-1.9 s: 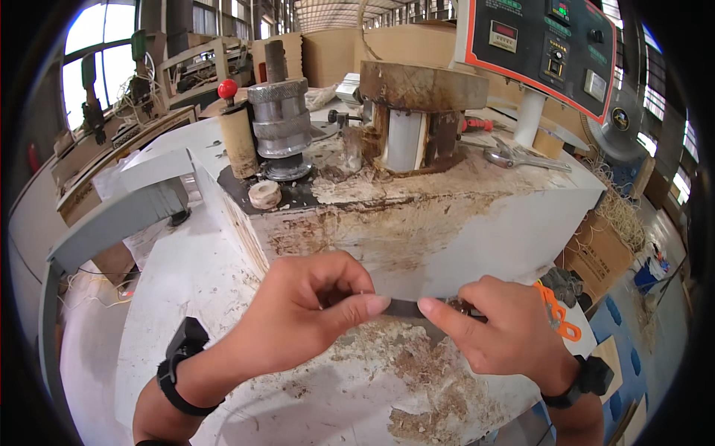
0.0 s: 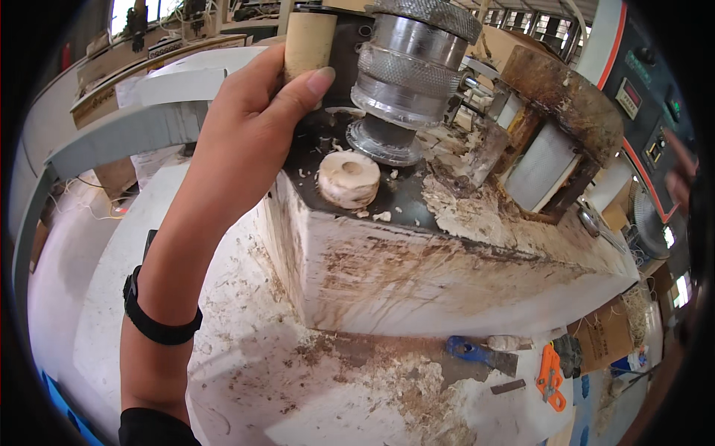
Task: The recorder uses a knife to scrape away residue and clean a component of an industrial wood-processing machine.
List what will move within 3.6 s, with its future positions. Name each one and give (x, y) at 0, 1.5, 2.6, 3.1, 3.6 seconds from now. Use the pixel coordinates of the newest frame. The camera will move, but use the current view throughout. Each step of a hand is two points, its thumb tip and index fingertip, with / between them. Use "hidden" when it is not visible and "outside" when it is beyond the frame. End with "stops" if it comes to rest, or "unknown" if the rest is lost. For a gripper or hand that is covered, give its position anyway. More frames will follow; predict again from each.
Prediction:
folding knife with dark steel blade: hidden (470, 207) (466, 194) (493, 251) (467, 364)
left hand: (328, 68)/(331, 67) (356, 83)/(346, 74) (363, 88)/(343, 98) (355, 88)/(352, 69) (382, 359)/(372, 309)
right hand: (665, 180)/(664, 141) (491, 240)/(466, 166) (481, 214)/(469, 186) (508, 293)/(493, 224) (492, 364)/(435, 345)

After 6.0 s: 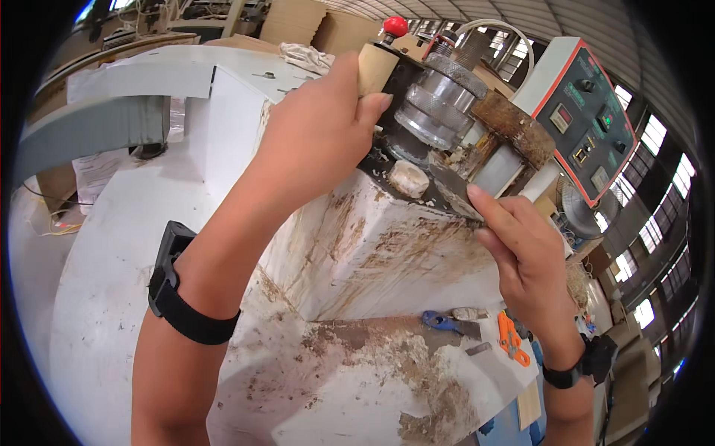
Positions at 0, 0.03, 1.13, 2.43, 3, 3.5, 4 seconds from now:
folding knife with dark steel blade: (469, 207) (468, 205) (468, 192) (466, 203) (477, 196) (511, 223) (479, 341)
left hand: (380, 98)/(352, 89) (381, 99)/(353, 89) (386, 102)/(360, 90) (386, 100)/(359, 89) (378, 102)/(365, 72) (384, 102)/(371, 68) (430, 326)/(416, 314)
right hand: (482, 236)/(471, 190) (481, 233)/(471, 188) (480, 192)/(462, 174) (477, 221)/(463, 177) (482, 178)/(456, 171) (528, 219)/(491, 205) (502, 331)/(459, 321)

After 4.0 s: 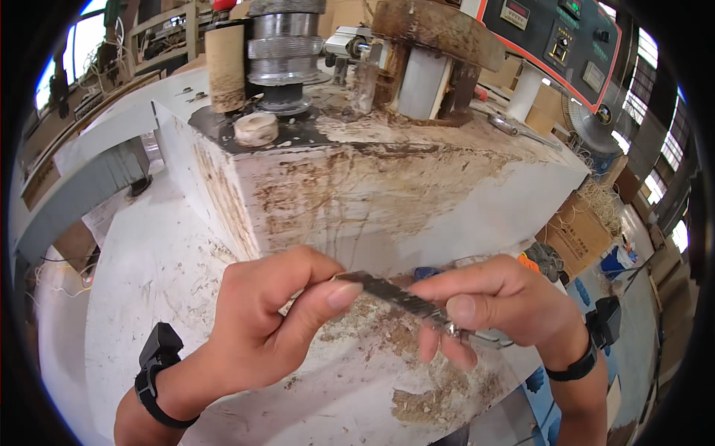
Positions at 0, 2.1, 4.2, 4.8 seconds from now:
folding knife with dark steel blade: (430, 313) hidden (361, 112) (354, 103)
left hand: (344, 299)/(338, 284) (219, 43)/(229, 52) (229, 48)/(230, 64) (227, 53)/(225, 68)
right hand: (463, 299)/(409, 286) (580, 58)/(579, 49) (380, 129)/(356, 97) (361, 92)/(343, 109)

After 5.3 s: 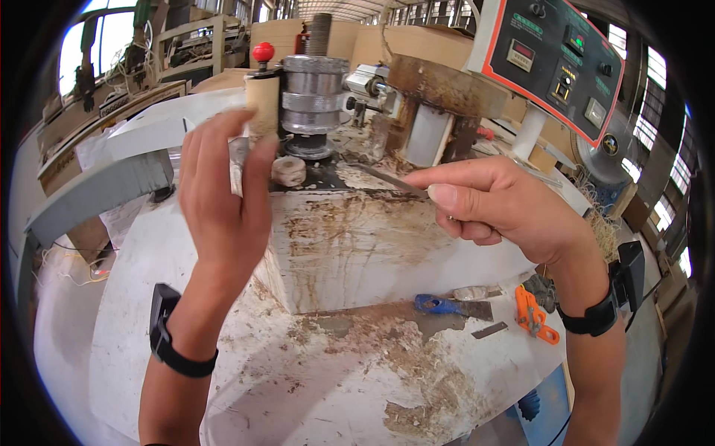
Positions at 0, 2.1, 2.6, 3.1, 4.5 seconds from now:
folding knife with dark steel blade: (416, 191) hidden hidden hidden (359, 170)
left hand: (277, 139)/(252, 121) (234, 115)/(250, 103) (270, 100)/(267, 92) (266, 103)/(263, 95) (287, 102)/(275, 100)

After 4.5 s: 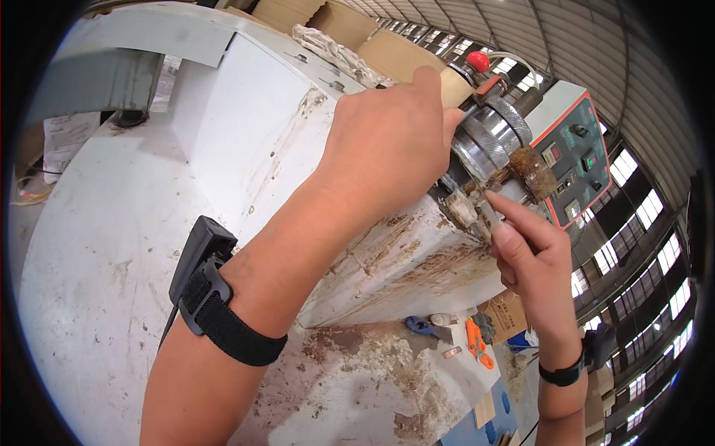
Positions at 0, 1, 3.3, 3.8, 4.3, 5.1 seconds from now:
folding knife with dark steel blade: (489, 217) (526, 294) hidden hidden hidden (487, 215)
left hand: (453, 116)/(420, 94) (455, 125)/(436, 98) (440, 75)/(407, 84) (441, 76)/(411, 85) (444, 90)/(410, 96) (439, 126)/(406, 116)
right hand: (499, 229)/(493, 199) (541, 316)/(506, 268) unknown

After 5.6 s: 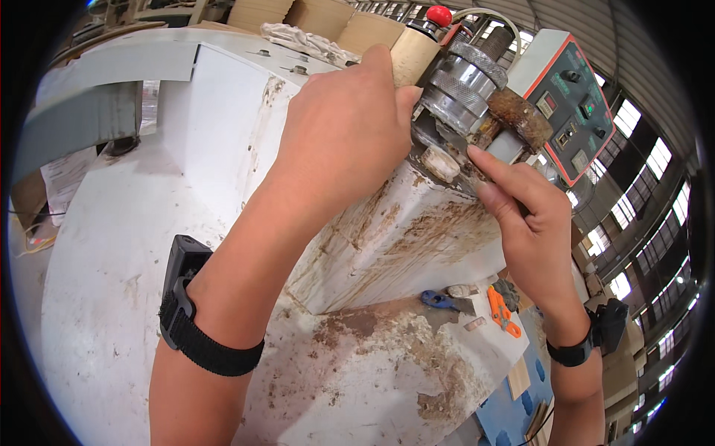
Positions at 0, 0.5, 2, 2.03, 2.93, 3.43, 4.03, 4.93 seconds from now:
folding knife with dark steel blade: (475, 173) (500, 176) (509, 334) (516, 330) (464, 336) (464, 335) (505, 296) (498, 185)
left hand: (410, 95)/(377, 92) (408, 93)/(377, 92) (383, 317)/(362, 344) (360, 295)/(340, 335) (351, 102)/(330, 65) (375, 94)/(356, 66) (389, 105)/(377, 79) (376, 92)/(369, 67)
right hand: (486, 192)/(475, 153) (498, 160)/(470, 147) (511, 342)/(489, 326) (523, 331)/(503, 314) (460, 345)/(467, 328) (463, 345)/(467, 328) (498, 313)/(507, 288) (499, 206)/(481, 159)

